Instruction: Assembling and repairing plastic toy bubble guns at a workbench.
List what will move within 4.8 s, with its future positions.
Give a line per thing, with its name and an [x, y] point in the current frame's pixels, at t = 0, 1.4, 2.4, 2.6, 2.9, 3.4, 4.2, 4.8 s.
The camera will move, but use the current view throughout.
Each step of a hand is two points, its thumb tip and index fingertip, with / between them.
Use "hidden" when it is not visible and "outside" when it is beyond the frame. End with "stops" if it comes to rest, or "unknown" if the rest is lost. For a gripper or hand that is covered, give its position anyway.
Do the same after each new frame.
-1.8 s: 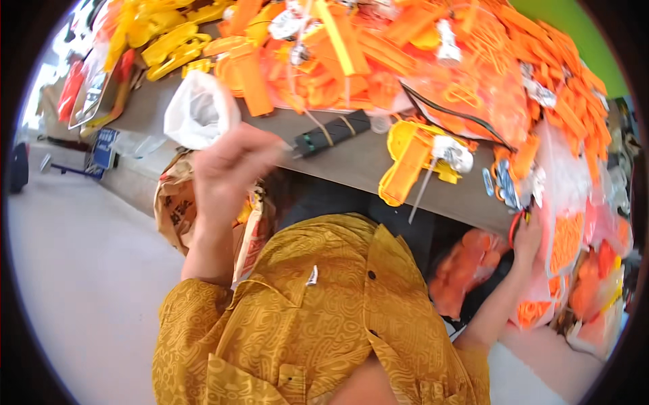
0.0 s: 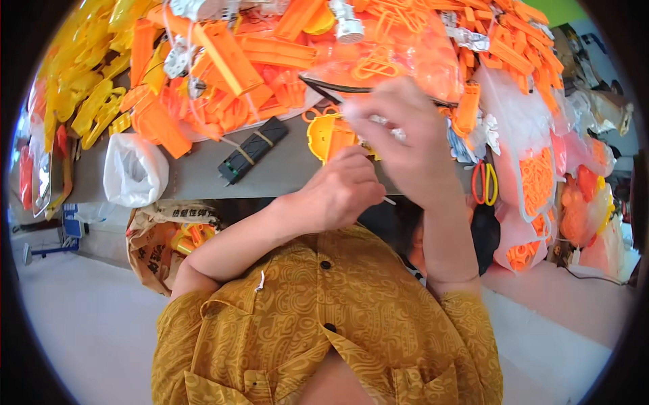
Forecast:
small translucent plastic cap: [352, 109] [408, 152] [398, 165] [396, 169] [407, 164] [387, 193] [384, 153] [384, 151]
thin translucent tube: [385, 198] hidden [386, 161] [385, 161] [384, 160] [394, 161] [407, 163] [403, 160]
left hand: [371, 197]/[384, 189] [383, 164]/[383, 160] [374, 162]/[378, 159] [376, 167]/[381, 164] [392, 175]/[397, 139] [376, 193]/[390, 181] [371, 167]/[386, 139] [372, 155]/[384, 136]
right hand: [364, 124]/[366, 125] [415, 163]/[403, 135] [391, 180]/[405, 152] [389, 179]/[403, 159] [400, 175]/[421, 147] [383, 192]/[384, 187] [400, 155]/[390, 156] [396, 159]/[396, 157]

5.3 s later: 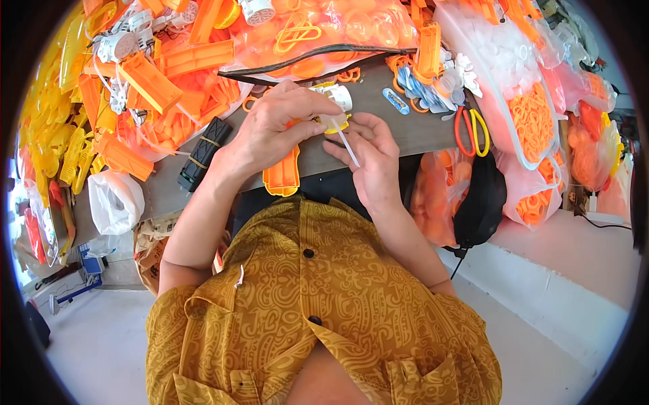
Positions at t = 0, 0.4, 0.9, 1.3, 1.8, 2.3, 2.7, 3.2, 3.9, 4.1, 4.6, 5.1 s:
orange ring trigger: [349, 75] [349, 75] [349, 75] [349, 75] [349, 75] [349, 75] [349, 75] [349, 75] [349, 75] [349, 75] [351, 79] [383, 97]
left hand: [322, 127]/[334, 112] [325, 125]/[337, 111] [322, 126]/[335, 108] [317, 129]/[337, 106] [287, 157]/[276, 116] [293, 164]/[282, 117] [304, 170]/[282, 117] [298, 172]/[286, 117] [291, 183]/[268, 117] [295, 184]/[276, 120] [292, 188]/[272, 127] [273, 267]/[274, 251]
right hand: [353, 130]/[350, 116] [349, 135]/[339, 118] [348, 138]/[339, 114] [356, 135]/[340, 114] [341, 130]/[353, 111] [348, 132]/[368, 99] [324, 113]/[327, 97] [325, 116]/[326, 111] [366, 104]/[362, 93] [370, 123]/[369, 113] [362, 91]/[361, 80] [387, 111]/[385, 106]

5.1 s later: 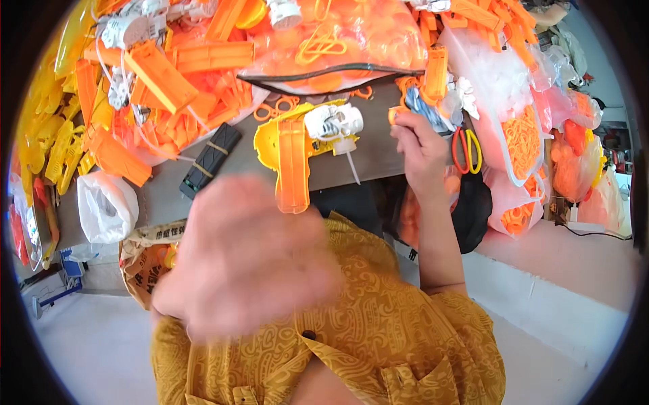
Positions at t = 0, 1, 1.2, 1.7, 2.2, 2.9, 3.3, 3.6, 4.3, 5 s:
yellow and orange bubble gun body with white motor: [297, 148] [297, 148] [297, 148] [297, 148] [297, 148] [302, 145] [299, 146] [298, 146] [279, 141] [287, 139]
orange ring trigger: [396, 115] [323, 159] [323, 159] [322, 162] [317, 157] stops
black battery pack with rubber band: [210, 161] [210, 161] [210, 161] [210, 161] [220, 148] [248, 87] [267, 80] [266, 89] [196, 124] [216, 154]
left hand: [309, 280]/[328, 266] [293, 179]/[294, 140] [296, 179]/[298, 132] [304, 171]/[317, 149] [223, 170]/[202, 142] [268, 96]/[261, 76] [285, 106]/[272, 72] [284, 118]/[271, 82] [201, 148]/[184, 100] [205, 170]/[204, 148]
right hand: [396, 129]/[396, 124] [332, 175]/[329, 162] [329, 172]/[330, 165] [326, 174]/[333, 166] [331, 190]/[334, 163] [300, 214]/[295, 181] [302, 215]/[295, 185] [298, 216]/[293, 186] [284, 209]/[281, 176] [285, 207]/[288, 165]

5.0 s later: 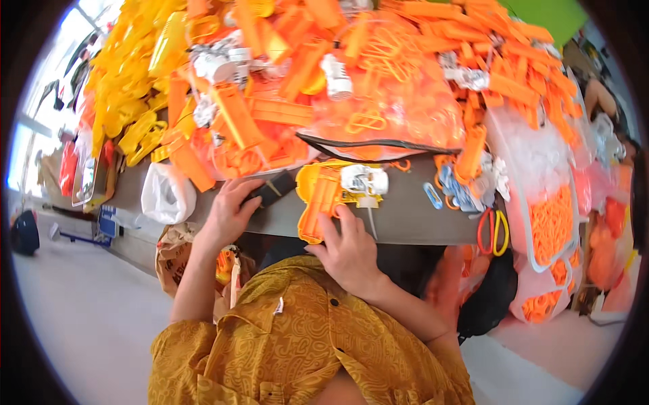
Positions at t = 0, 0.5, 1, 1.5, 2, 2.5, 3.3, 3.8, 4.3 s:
yellow and orange bubble gun body with white motor: [329, 193] [317, 220] stops
black battery pack with rubber band: [268, 190] [249, 194] stops
yellow vented bubble gun shell half: [169, 43] [169, 43] [169, 43] [172, 34] [165, 40] [163, 41] [330, 197] [324, 216] [342, 189]
left hand: [255, 200]/[259, 182] [207, 191]/[201, 177] [153, 71]/[132, 58] [180, 50]/[157, 32] [169, 53]/[150, 43] [160, 62]/[151, 47] [287, 209]/[309, 202] [304, 244]/[307, 189] [323, 212]/[323, 168]
right hand: [313, 250]/[323, 215] [394, 224]/[401, 206] [423, 201]/[426, 192] [419, 202]/[422, 193] [417, 203]/[419, 193] [410, 203]/[413, 193] [382, 221]/[381, 181] [365, 232]/[372, 202] [386, 204]/[393, 189]

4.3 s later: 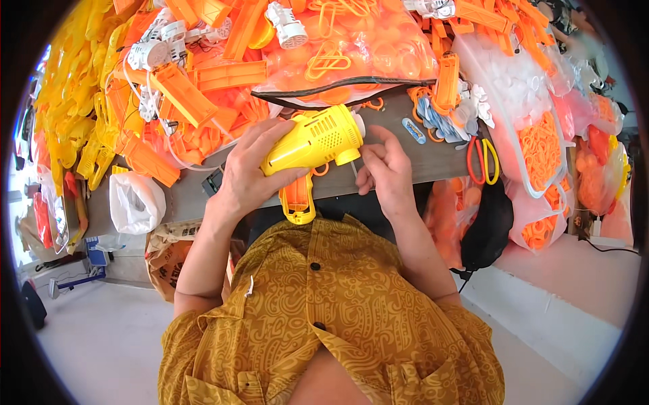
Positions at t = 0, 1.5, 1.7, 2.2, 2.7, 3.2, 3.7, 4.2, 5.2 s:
yellow and orange bubble gun body with white motor: [297, 180] [297, 180] [297, 180] [297, 180] [297, 180] [297, 180] [297, 180] [293, 182] [315, 188]
thin translucent tube: [355, 173] [355, 173] [355, 173] [355, 173] [355, 173] [355, 173] [355, 173] [345, 187] hidden
yellow vented bubble gun shell half: [314, 142] [318, 139] [318, 140] [319, 139] [318, 140] [318, 141] [318, 140] [317, 143] [309, 187]
left hand: [300, 171]/[289, 125] [302, 164]/[300, 117] stops
right hand: [366, 149]/[369, 132] [366, 159]/[365, 139] [365, 159]/[364, 139] [364, 157]/[363, 139] [362, 153]/[359, 139] [363, 153]/[358, 139] [360, 155]/[356, 139] [344, 158]/[354, 134] [348, 217]/[374, 130]

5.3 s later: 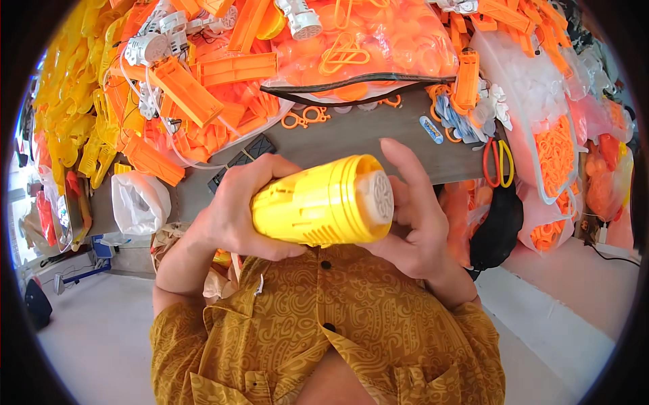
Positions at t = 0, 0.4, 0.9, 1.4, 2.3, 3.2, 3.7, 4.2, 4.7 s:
yellow and orange bubble gun body with white motor: [327, 206] [324, 231] [337, 221] [340, 214] [322, 157] [265, 198] [248, 189] [258, 196] [261, 203]
thin translucent tube: hidden hidden hidden hidden hidden [337, 152] [275, 125] [280, 131] [296, 144]
orange ring trigger: hidden hidden hidden hidden hidden [302, 191] [270, 175] [281, 185] [287, 190]
yellow vented bubble gun shell half: [317, 197] [322, 204] [336, 196] [339, 190] [320, 139] [246, 170] [217, 166] [219, 174] [224, 178]
left hand: [300, 251]/[301, 182] [293, 233]/[290, 181] [313, 232]/[307, 159] [321, 227]/[300, 163] [333, 220]/[321, 85] [253, 214]/[254, 127] [219, 212]/[232, 128] [223, 224]/[238, 123] [237, 234]/[250, 128]
right hand: [361, 236]/[388, 139] [346, 283]/[350, 146] [343, 245]/[375, 157] [330, 246]/[374, 157] [326, 184]/[336, 91] [302, 193]/[303, 189] [342, 236]/[341, 144] [336, 234]/[329, 173] [330, 241]/[332, 180]

